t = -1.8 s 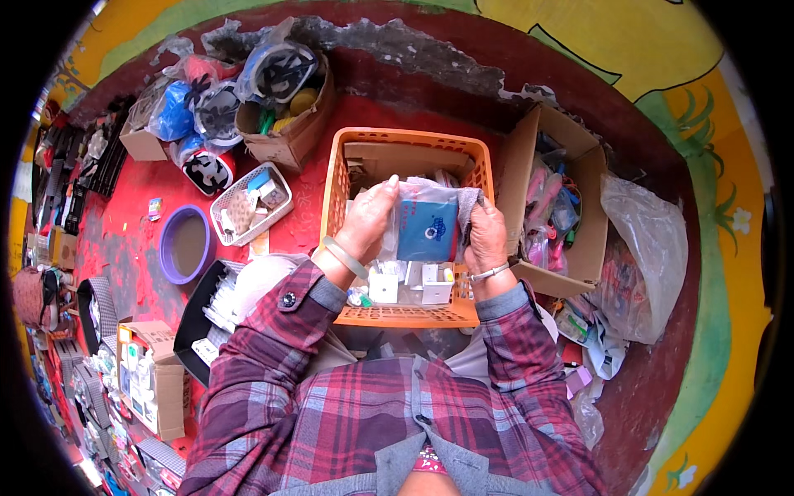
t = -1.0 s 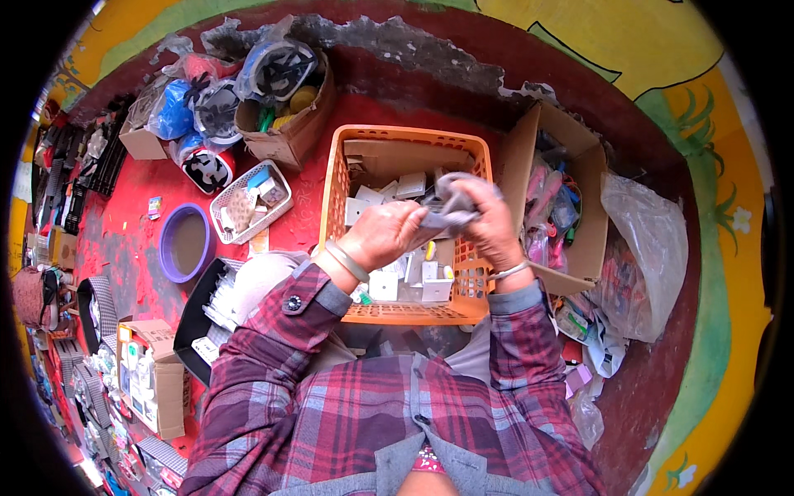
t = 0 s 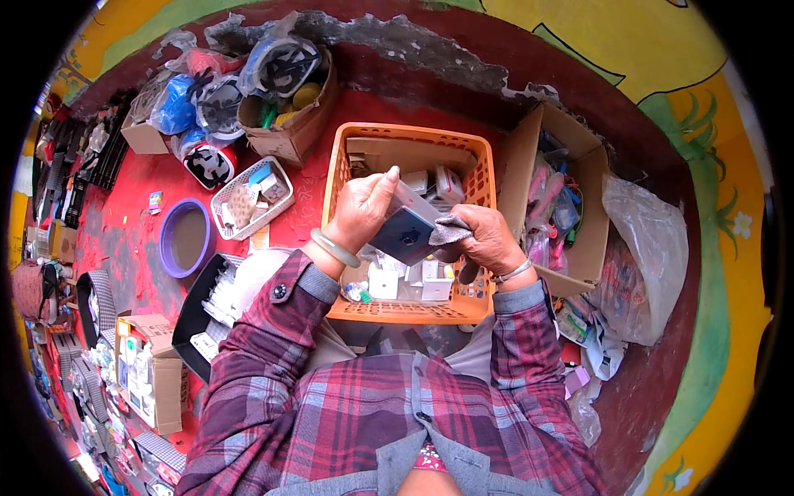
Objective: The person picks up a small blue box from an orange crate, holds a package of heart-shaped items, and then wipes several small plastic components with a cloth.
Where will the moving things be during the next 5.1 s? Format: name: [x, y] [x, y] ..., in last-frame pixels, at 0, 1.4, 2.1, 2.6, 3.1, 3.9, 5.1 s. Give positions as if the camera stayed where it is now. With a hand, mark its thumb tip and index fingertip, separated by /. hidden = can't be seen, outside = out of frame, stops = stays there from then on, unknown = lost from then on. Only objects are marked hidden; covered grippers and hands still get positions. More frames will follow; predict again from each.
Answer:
blue switch plate in clear plastic bag: [404, 229] [423, 239] [434, 234] [429, 246] [427, 235] [435, 230] [402, 202]
gray cleaning cloth: [452, 233] [460, 232] [469, 219] [453, 226] [490, 205] [466, 202] [426, 185]
left hand: [392, 174]/[399, 196] [421, 220]/[421, 194] [433, 251]/[431, 207] [437, 250]/[446, 234] [424, 213]/[433, 206] [432, 208]/[443, 201] [392, 184]/[410, 184]
right hand: [446, 239]/[448, 230] [453, 226]/[443, 222] [467, 209]/[461, 201] [453, 218]/[444, 213] [525, 184]/[513, 177] [468, 192]/[457, 187] [407, 231]/[416, 187]

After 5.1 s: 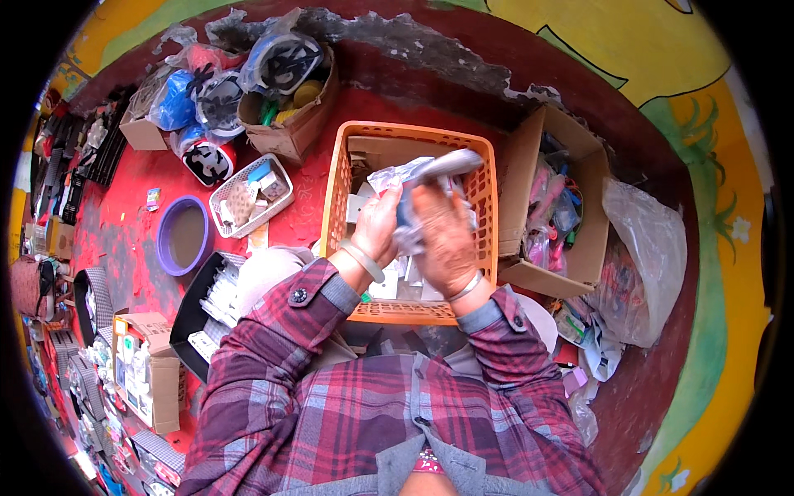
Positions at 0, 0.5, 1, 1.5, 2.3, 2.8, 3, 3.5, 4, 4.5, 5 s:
blue switch plate in clear plastic bag: [404, 202] [389, 191] [420, 181] [422, 184] [426, 203] [410, 177] [413, 181] [419, 185] [426, 224] [441, 217] [430, 237]
gray cleaning cloth: [429, 186] [406, 187] [402, 231] [400, 231] [467, 209] [454, 199] [461, 199] [480, 198] [439, 197] [421, 216] [434, 193]
left hand: [395, 184]/[413, 184] [391, 182]/[412, 177] [385, 175]/[405, 170] [382, 174]/[403, 170] [422, 185]/[391, 162] [388, 156]/[430, 153] [378, 150]/[428, 151] [408, 171]/[434, 160] [430, 209]/[454, 194] [436, 238]/[452, 213] [432, 238]/[453, 209]
right hand: [409, 232]/[420, 188] [408, 229]/[411, 186] [401, 237]/[403, 196] [402, 238]/[396, 201] [476, 197]/[446, 180] [477, 195]/[465, 169] [489, 190]/[476, 162] [531, 189]/[506, 160] [441, 206]/[441, 174] [418, 225]/[421, 185] [438, 202]/[440, 170]

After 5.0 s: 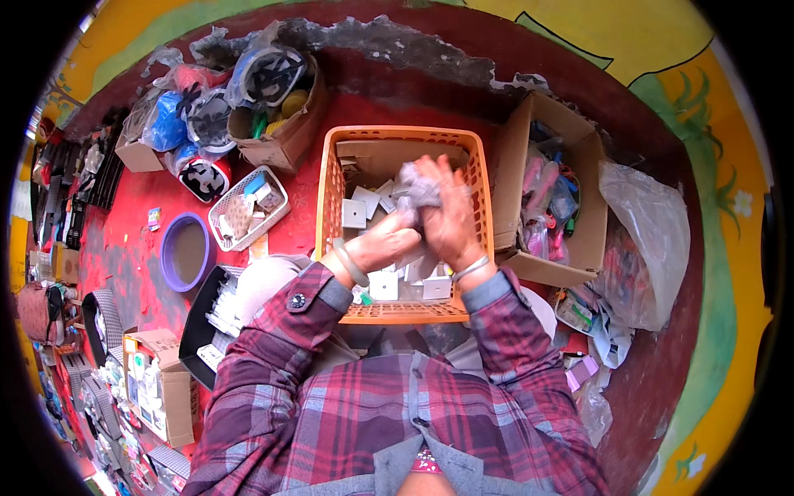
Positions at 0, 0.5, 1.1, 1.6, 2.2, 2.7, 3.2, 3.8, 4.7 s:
blue switch plate in clear plastic bag: [418, 236] [405, 193] [409, 178] [415, 184] [419, 181] [388, 186] [383, 188] [422, 173] [397, 186]
gray cleaning cloth: [418, 191] [508, 177] [376, 185] [381, 192] [379, 206] [425, 170] [419, 168] [381, 190] [461, 170]
left hand: [420, 237]/[440, 205] [365, 168]/[403, 163] [358, 168]/[396, 158] [368, 179]/[399, 174] [362, 178]/[399, 169] [362, 165]/[402, 151] [365, 164]/[404, 152] [364, 173]/[402, 161] [346, 164]/[395, 147]
right hand: [423, 200]/[423, 168] [536, 172]/[519, 146] [387, 232]/[375, 198] [379, 229]/[375, 187] [382, 235]/[373, 194] [405, 216]/[411, 173] [403, 220]/[402, 177] [389, 232]/[380, 189] [451, 228]/[453, 185]

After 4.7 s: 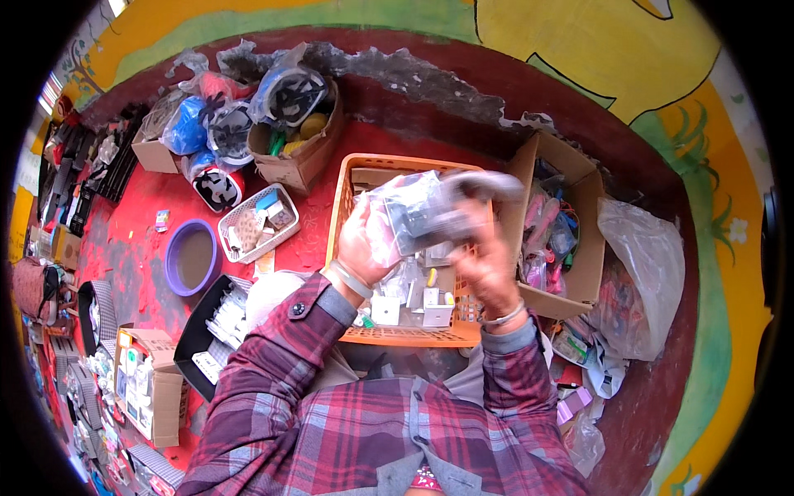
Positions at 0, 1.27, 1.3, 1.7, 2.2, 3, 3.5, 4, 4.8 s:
blue switch plate in clear plastic bag: [412, 213] [436, 228] [441, 224] [427, 213] [416, 204] [433, 222] [436, 221] [430, 234] [441, 239]
gray cleaning cloth: [471, 202] [478, 223] [482, 223] [470, 221] [520, 203] [462, 222] [480, 207] [475, 218] [481, 220]
left hand: [367, 189]/[413, 177] [401, 199]/[445, 199] [402, 202]/[444, 199] [427, 226]/[447, 217] [410, 217]/[418, 190] [432, 234]/[436, 208] [441, 241]/[440, 212] [431, 256]/[431, 218] [437, 262]/[440, 228]
right hand: [459, 255]/[464, 216] [496, 203]/[480, 202] [501, 202]/[485, 200] [480, 210]/[473, 204] [549, 199]/[529, 183] [465, 218]/[461, 214] [494, 210]/[487, 210] [475, 224]/[455, 204] [479, 212]/[475, 205]

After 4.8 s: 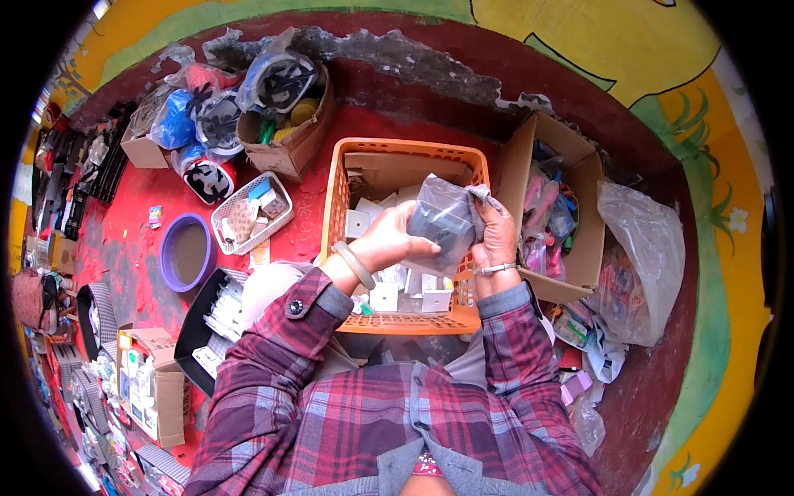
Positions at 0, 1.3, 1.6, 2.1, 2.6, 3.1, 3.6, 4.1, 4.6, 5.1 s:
blue switch plate in clear plastic bag: [440, 224] [425, 269] [424, 266] [426, 197] [441, 214] [425, 216] [436, 200] [381, 175] [205, 259] [261, 366]
gray cleaning cloth: [481, 205] [435, 234] [440, 222] [481, 216] [467, 246] [484, 208] [403, 209] [395, 235] [446, 250] [455, 272]
left hand: [436, 249]/[439, 213] [421, 279]/[432, 255] [420, 276]/[431, 252] [404, 207]/[409, 192] [399, 190]/[400, 169] [411, 197]/[427, 194] [397, 196]/[430, 200] [349, 161]/[375, 154] [184, 267]/[189, 248] [250, 367]/[250, 365]
right hand: [479, 196]/[475, 189] [436, 222]/[440, 225] [445, 212]/[449, 219] [504, 190]/[470, 190] [467, 209]/[451, 197] [508, 188]/[504, 178] [415, 233]/[417, 201] [424, 247]/[405, 231] [455, 251]/[446, 234] [463, 274]/[454, 261]

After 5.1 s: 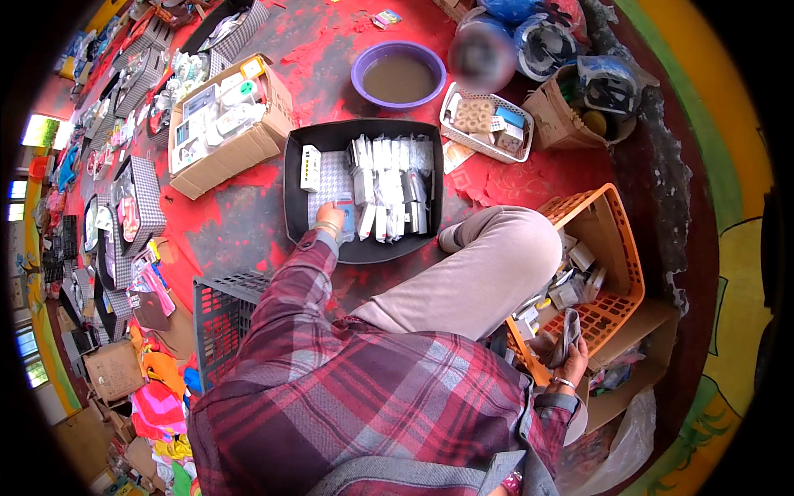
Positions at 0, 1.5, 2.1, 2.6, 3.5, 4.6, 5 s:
gray cleaning cloth: [566, 337] [552, 347] [639, 384] [643, 394] [631, 398] [648, 361] [628, 313]
white square plate with center hole: [507, 293] [507, 293] [507, 293] [507, 293] [517, 299] [660, 328] [657, 334]
left hand: [335, 210]/[335, 207] [360, 227]/[342, 215] [429, 119]/[438, 107] [623, 259]/[623, 259] [509, 290]/[507, 282] [644, 270]/[652, 293] [630, 283]/[632, 297]
right hand: [569, 344]/[572, 331] [554, 354]/[558, 339] [650, 392]/[653, 373] [657, 408]/[666, 383] [643, 417]/[657, 396] [643, 345]/[653, 331] [627, 315]/[645, 300]

